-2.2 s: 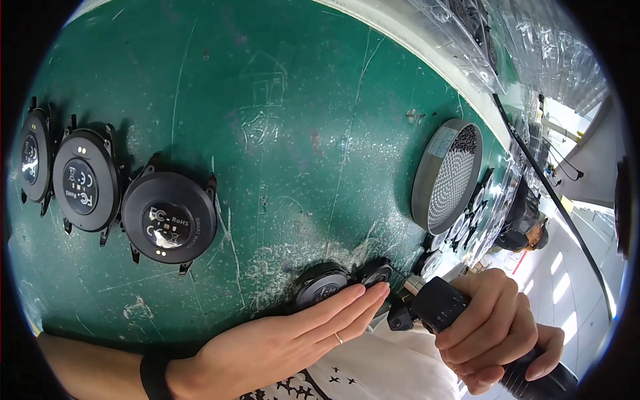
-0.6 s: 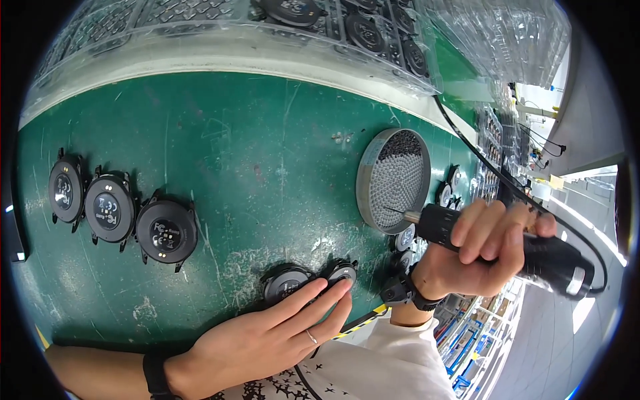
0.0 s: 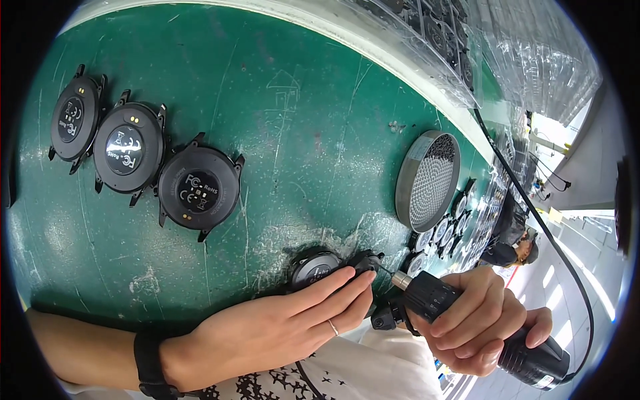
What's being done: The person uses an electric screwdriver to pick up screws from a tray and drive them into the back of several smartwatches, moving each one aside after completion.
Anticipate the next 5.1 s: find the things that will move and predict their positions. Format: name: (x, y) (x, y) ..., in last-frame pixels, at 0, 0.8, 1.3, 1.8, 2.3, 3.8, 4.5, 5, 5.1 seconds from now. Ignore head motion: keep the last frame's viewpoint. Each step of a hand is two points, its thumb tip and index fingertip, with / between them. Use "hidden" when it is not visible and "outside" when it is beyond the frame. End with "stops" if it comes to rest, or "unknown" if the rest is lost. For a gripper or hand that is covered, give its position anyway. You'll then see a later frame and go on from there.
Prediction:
black electric screwdriver: (480, 325) (479, 324) (476, 321) (467, 323) (457, 319) (466, 319) (465, 321) (508, 293) (512, 294)
black smartwatch body: (365, 264) (366, 265) (366, 266) (367, 267) (367, 266) (367, 265) (366, 265) (354, 278) (357, 277)
right hand: (497, 355)/(532, 334) (489, 351)/(528, 330) (491, 355)/(526, 332) (492, 367)/(549, 349) (457, 377)/(539, 361) (481, 373)/(480, 365) (469, 373)/(507, 361) (534, 309)/(553, 287) (533, 303)/(554, 281)

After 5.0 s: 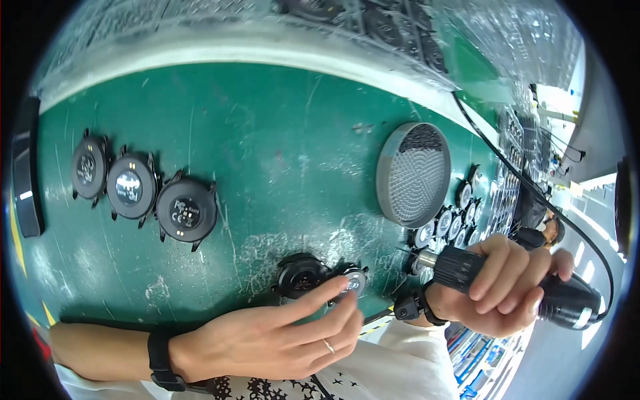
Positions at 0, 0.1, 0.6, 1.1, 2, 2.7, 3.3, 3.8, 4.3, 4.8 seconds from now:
black electric screwdriver: (512, 285) (515, 287) (526, 265) (523, 259) (487, 325) (481, 316) (452, 318) (501, 305) (519, 257) (519, 279)
black smartwatch body: (351, 281) (354, 280) (396, 256) stops
black smartwatch body: (302, 276) (302, 276) (306, 270) (318, 265) (347, 262) (350, 263) (350, 266) (341, 265) (346, 261) (357, 261)
left hand: (327, 343)/(350, 311) (324, 339)/(346, 307) (315, 317)/(326, 295) (314, 321)/(328, 298) (311, 324)/(340, 284) (315, 325)/(340, 284) (320, 326)/(345, 286) (315, 321)/(340, 285) (317, 318)/(343, 288) (317, 321)/(353, 286)
right hand: (543, 302)/(565, 273) (540, 295)/(564, 266) (539, 259)/(569, 233) (526, 250)/(560, 226) (503, 352)/(550, 324) (493, 346)/(546, 315) (467, 380)/(459, 379) (516, 324)/(553, 306) (531, 249)/(567, 227) (536, 274)/(570, 257)

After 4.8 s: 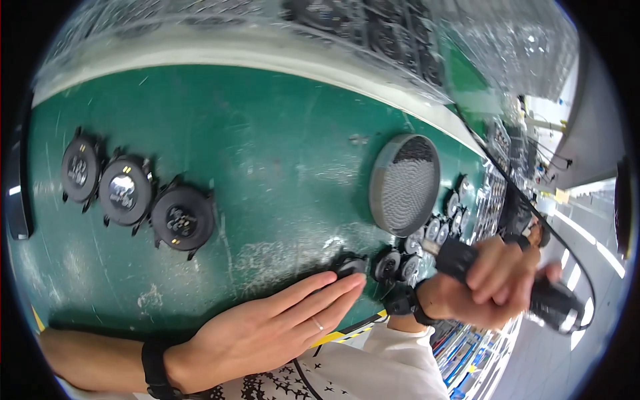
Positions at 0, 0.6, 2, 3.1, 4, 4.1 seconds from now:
black electric screwdriver: (505, 282) (467, 315) (489, 303) (474, 297) stops
left hand: (311, 325)/(345, 291) (315, 330)/(349, 290) (309, 307)/(344, 257) (324, 334)/(333, 299) stops
right hand: (521, 277)/(554, 261) (490, 339)/(538, 305) (504, 314)/(549, 273) (504, 309)/(542, 274) (514, 311)/(504, 287) (518, 312)/(510, 283)

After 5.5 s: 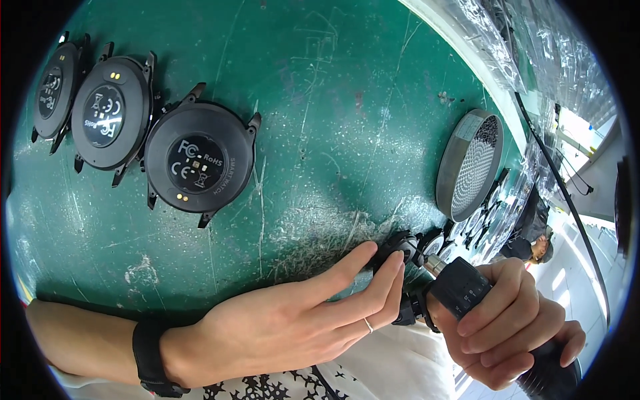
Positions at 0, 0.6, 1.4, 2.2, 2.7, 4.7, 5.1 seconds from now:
black electric screwdriver: (505, 325) (515, 332) (552, 242) (552, 241) (550, 216) (560, 258) (563, 258)
black smartwatch body: (398, 248) (401, 248) (414, 245) (410, 253) stops
black smartwatch body: (199, 157) (199, 157) (199, 157) (199, 157) (215, 84) hidden hidden
black smartwatch body: (111, 112) (111, 112) (111, 112) (111, 112) (161, 50) hidden (329, 227)
black smartwatch body: (56, 91) (56, 91) (56, 91) (75, 82) (85, 76) hidden (288, 189)
left hand: (352, 319)/(369, 281) (341, 314)/(370, 273) (344, 314)/(405, 273) (161, 258)/(143, 165) (213, 236)/(228, 132) unknown
right hand: (523, 372)/(559, 350) (522, 367)/(560, 348) (558, 240)/(572, 199) (551, 257)/(562, 201) (560, 224)/(569, 173) (565, 316)/(591, 223) (574, 315)/(594, 226)

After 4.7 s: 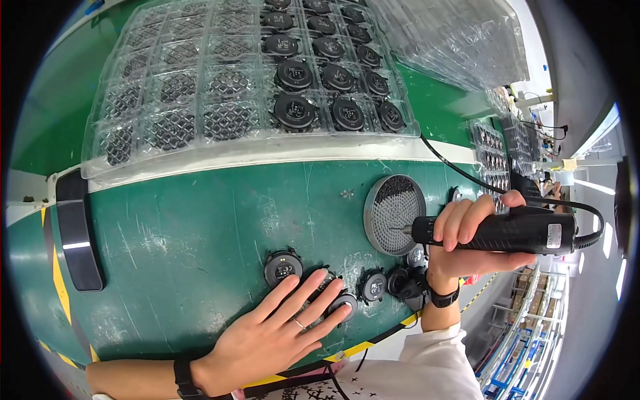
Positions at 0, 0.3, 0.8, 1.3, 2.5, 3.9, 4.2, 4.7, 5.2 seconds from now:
black electric screwdriver: (495, 231) (492, 230) (491, 306) (446, 324) (455, 308) (466, 302) (459, 298) (454, 301) (447, 313)
right hand: (536, 266)/(509, 187) (539, 260)/(509, 187) (529, 337)/(549, 288) (480, 371)/(483, 323) (507, 331)/(489, 293) (519, 325)/(510, 280) (511, 327)/(503, 276) (508, 327)/(498, 277) (487, 353)/(488, 308)

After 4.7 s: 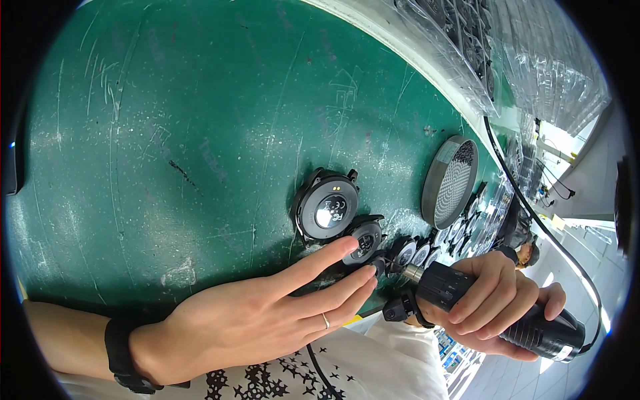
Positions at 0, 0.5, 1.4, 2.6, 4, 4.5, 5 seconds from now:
black electric screwdriver: (497, 310) (487, 321) (510, 303) (534, 252) (501, 313) (494, 318) (521, 295)
black smartwatch body: (378, 266) (379, 266) (364, 271) (363, 248) (379, 250) (376, 251) (381, 241)
black smartwatch body: (364, 243) (367, 245) (340, 251) (333, 220) (353, 224) (353, 229) (355, 213)
right hand: (536, 353)/(553, 304) (514, 373)/(540, 332) (535, 350)/(554, 296) (554, 300)/(571, 223) (522, 366)/(552, 306) (514, 369)/(539, 317) (536, 347)/(568, 289)

